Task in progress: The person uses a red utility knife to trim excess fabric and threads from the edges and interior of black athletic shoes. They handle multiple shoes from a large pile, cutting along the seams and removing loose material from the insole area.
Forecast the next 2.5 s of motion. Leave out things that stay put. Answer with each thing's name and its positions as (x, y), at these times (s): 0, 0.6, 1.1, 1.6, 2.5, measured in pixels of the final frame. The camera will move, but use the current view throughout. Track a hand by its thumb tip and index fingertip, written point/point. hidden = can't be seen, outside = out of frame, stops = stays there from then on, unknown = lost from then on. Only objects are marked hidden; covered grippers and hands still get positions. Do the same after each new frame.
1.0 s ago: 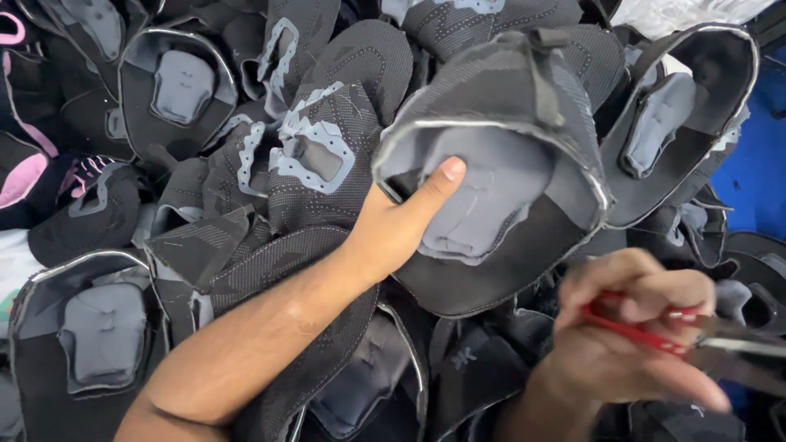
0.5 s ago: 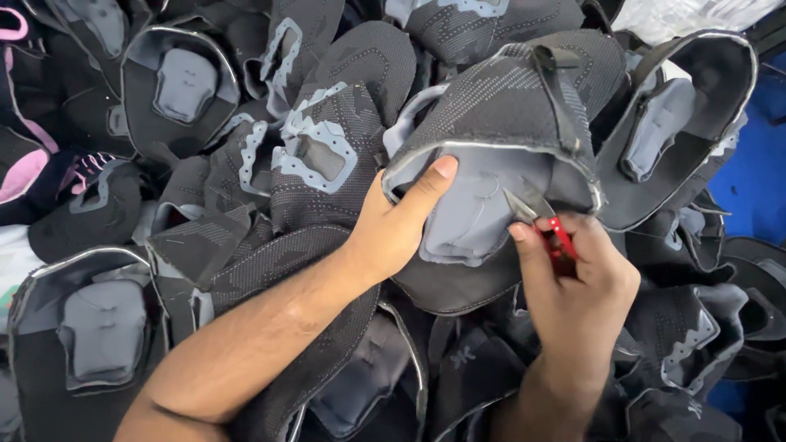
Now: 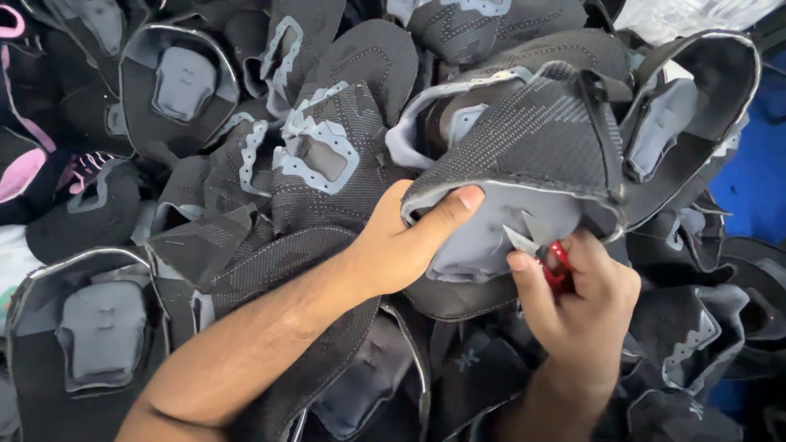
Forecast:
black knit shoe upper with gray lining: (516, 184) (550, 219) (492, 147) (505, 149) (506, 149)
left hand: (472, 199)/(490, 207) (475, 264)/(488, 230) (439, 171)/(466, 163) (452, 188)/(466, 207) (453, 177)/(482, 165)
right hand: (516, 250)/(558, 271) (540, 263)/(545, 259) (512, 243)/(545, 260) (515, 255)/(535, 268) (587, 254)/(602, 221)

